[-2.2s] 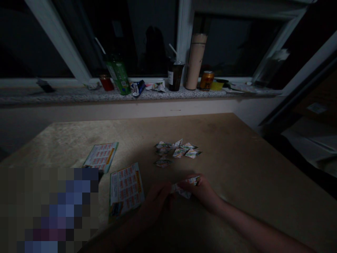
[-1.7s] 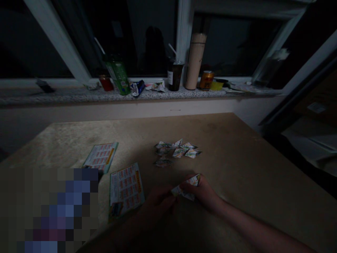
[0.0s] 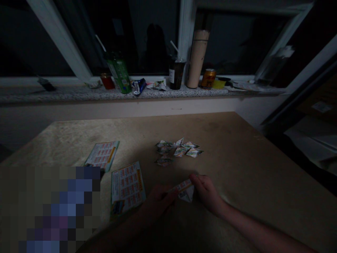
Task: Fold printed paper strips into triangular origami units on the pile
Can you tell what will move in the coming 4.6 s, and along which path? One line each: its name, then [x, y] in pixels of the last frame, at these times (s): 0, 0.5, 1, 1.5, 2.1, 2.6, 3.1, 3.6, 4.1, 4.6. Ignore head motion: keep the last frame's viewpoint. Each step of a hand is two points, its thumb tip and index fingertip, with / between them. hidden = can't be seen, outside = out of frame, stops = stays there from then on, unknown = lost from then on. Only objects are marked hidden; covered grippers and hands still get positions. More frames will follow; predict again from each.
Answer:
folded printed paper: [185, 190] [184, 191] [185, 192] [185, 191] [182, 180] [182, 181] [180, 180] [176, 181] [172, 180] [177, 181]
left hand: [178, 187]/[173, 206] [176, 185]/[172, 207] [175, 186]/[173, 209] [174, 186]/[177, 209] [174, 185]/[183, 196] [183, 195]/[182, 176] [182, 193]/[183, 180] [176, 184]/[178, 190] [171, 180]/[175, 186] [181, 193]/[181, 187]
right hand: [190, 175]/[191, 193] [188, 177]/[186, 195] [191, 178]/[187, 195] [190, 176]/[194, 192] [188, 172]/[187, 176] [182, 186]/[180, 173] [184, 187]/[181, 172] [187, 187]/[179, 177] [184, 193]/[173, 184] [187, 180]/[184, 168]

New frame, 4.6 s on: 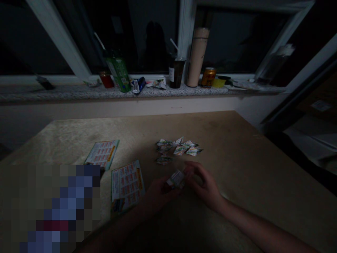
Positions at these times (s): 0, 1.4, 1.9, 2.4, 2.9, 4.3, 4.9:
folded printed paper: [176, 179] [178, 186] [182, 191] [180, 191] [177, 193] [178, 187] [178, 185]
left hand: [181, 191]/[181, 185] [181, 190]/[181, 204] [175, 184]/[174, 206] [177, 186]/[180, 202] [175, 186]/[175, 198] [183, 199]/[181, 214] [182, 197]/[174, 211]
right hand: [186, 178]/[183, 166] [179, 182]/[181, 196] [181, 183]/[181, 198] [177, 202]/[180, 212] [179, 185]/[184, 205] [180, 182]/[186, 197] [179, 187]/[181, 201]

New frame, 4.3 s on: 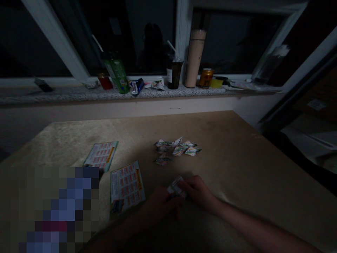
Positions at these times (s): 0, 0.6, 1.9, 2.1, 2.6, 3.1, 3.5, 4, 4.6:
left hand: [183, 199]/[181, 214] [181, 197]/[174, 211] [169, 180]/[172, 188] [167, 178]/[171, 185] [168, 179]/[171, 187] [176, 193]/[176, 178] [176, 190]/[172, 171] [172, 187]/[174, 180] [168, 185]/[171, 183]
right hand: [178, 182]/[185, 197] [178, 188]/[180, 201] [174, 203]/[172, 200] [178, 201]/[174, 178] [179, 199]/[176, 190] [181, 187]/[182, 188] [180, 190]/[178, 174] [184, 185]/[181, 182] [182, 186]/[181, 175]

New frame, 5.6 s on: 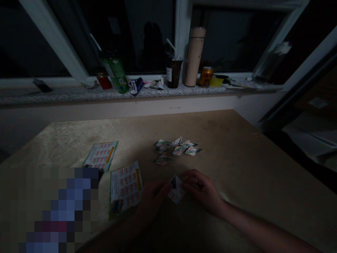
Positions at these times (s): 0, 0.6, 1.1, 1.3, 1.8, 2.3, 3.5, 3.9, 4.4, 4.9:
folded printed paper: [176, 189] [177, 187] [177, 186] [177, 185] [178, 186] [178, 186] [180, 191] [179, 195] [180, 197] [179, 198]
left hand: [170, 183]/[170, 194] [171, 184]/[174, 191] [172, 186]/[172, 195] [169, 183]/[171, 192] [170, 184]/[173, 190] [170, 184]/[172, 192] [172, 187]/[173, 196] [174, 188]/[176, 197] stops
right hand: [182, 186]/[181, 178] [183, 183]/[182, 177] [183, 182]/[182, 177] [184, 180]/[183, 177] [184, 181]/[183, 179] [184, 181]/[183, 181] [180, 188]/[181, 196] [179, 192]/[179, 199] [179, 190]/[179, 202] [178, 193]/[181, 204]

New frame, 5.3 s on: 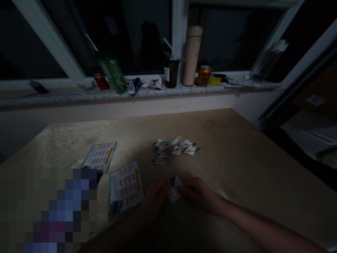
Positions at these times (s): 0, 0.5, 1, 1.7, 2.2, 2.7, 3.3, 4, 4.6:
folded printed paper: [175, 190] [174, 188] [174, 186] [178, 178] [182, 181] [183, 182] [185, 174] [178, 187] [174, 189]
left hand: [170, 183]/[172, 195] [173, 185]/[171, 196] [168, 179]/[171, 197] [168, 177]/[173, 196] [173, 181]/[177, 195] [173, 183]/[176, 192] [174, 181]/[175, 193] [180, 193]/[181, 192] [182, 199]/[179, 193]
right hand: [178, 190]/[180, 201] [178, 187]/[182, 197] [180, 182]/[187, 192] [186, 172]/[187, 184] [182, 179]/[183, 185] [181, 181]/[185, 187] [186, 173]/[190, 178] [180, 196]/[181, 191] [176, 205]/[178, 194]

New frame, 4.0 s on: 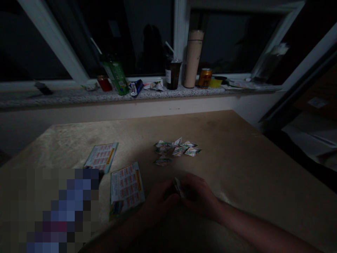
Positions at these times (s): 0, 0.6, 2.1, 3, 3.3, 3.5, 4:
left hand: [180, 194]/[182, 193] [183, 201]/[180, 194] [177, 186]/[178, 201] [174, 181]/[175, 190] [171, 178]/[173, 187] [173, 179]/[174, 188] [173, 182]/[176, 188]
right hand: [181, 197]/[182, 192] [176, 206]/[178, 195] [180, 183]/[182, 190] [183, 191]/[177, 176] [182, 197]/[177, 188] [182, 197]/[178, 188] [181, 192]/[180, 193]

